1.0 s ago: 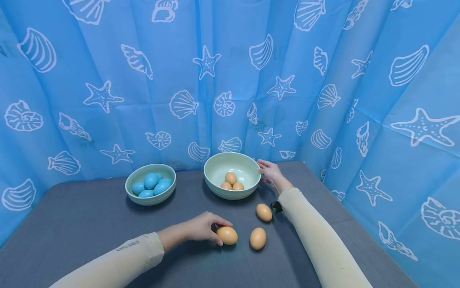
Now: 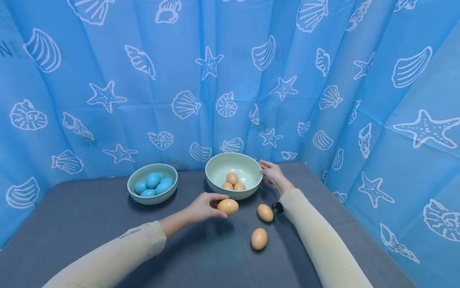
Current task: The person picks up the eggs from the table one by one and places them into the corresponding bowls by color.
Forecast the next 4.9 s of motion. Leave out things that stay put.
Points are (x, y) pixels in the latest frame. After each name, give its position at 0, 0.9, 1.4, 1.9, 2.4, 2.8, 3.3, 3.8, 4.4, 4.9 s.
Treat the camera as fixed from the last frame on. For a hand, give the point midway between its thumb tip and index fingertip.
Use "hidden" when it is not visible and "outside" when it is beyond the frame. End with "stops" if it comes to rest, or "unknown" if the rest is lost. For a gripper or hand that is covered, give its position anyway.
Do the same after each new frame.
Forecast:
brown egg: (228, 206) (230, 186) (230, 178) (232, 181) (235, 186) stops
left hand: (233, 207) (235, 186) (235, 178) (237, 182) (238, 186) (237, 188) (237, 187) (238, 180) (232, 186) (244, 208)

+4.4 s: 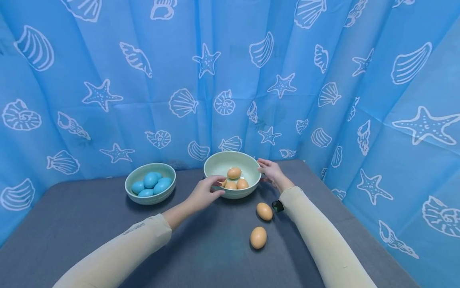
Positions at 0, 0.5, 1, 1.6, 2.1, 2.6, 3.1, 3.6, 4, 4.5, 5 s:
brown egg: (258, 238) (258, 238) (258, 238) (258, 238) (258, 238) (258, 238) (258, 236) (257, 236) (255, 235) (252, 230) (245, 218)
left hand: (231, 185) (243, 207) (251, 223) (257, 232) (262, 235) (266, 235) (266, 237) (263, 237) (262, 236) (259, 231) (253, 219)

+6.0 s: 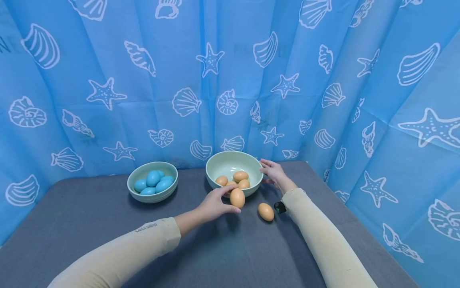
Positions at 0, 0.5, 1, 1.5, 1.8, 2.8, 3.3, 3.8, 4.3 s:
brown egg: (237, 198) (236, 189) (236, 180) (240, 177) (240, 180) (239, 184) stops
left hand: (244, 198) (243, 189) (242, 178) (246, 177) (245, 181) (243, 182) (242, 183) (244, 178) (246, 180)

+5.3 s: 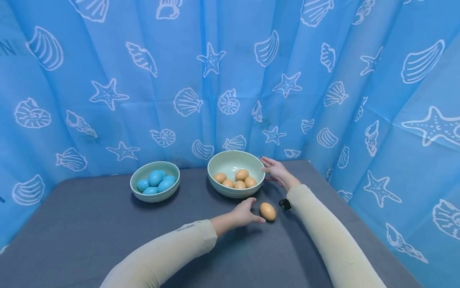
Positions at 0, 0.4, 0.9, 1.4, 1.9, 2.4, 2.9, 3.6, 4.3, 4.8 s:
brown egg: (267, 211) (267, 211) (268, 211) (268, 211) (268, 211) (265, 211) (259, 208) (251, 199) (248, 192) (244, 186)
left hand: (265, 210) (270, 208) (275, 209) (276, 210) (275, 211) (273, 212) (267, 209) (259, 199) (257, 193) (251, 185)

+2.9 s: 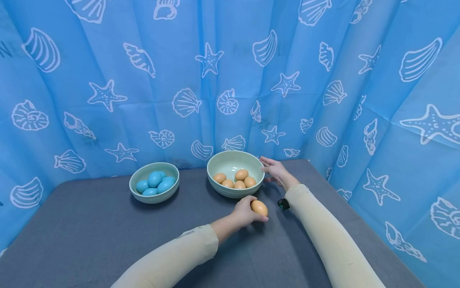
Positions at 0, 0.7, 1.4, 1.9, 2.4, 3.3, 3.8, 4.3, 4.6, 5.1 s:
brown egg: (259, 208) (251, 199) (248, 193) (243, 186) (238, 179) (238, 177) (244, 176) (245, 178) (247, 179) hidden
left hand: (267, 209) (259, 199) (256, 193) (251, 185) (245, 180) (245, 177) (250, 176) (252, 178) (253, 179) unknown

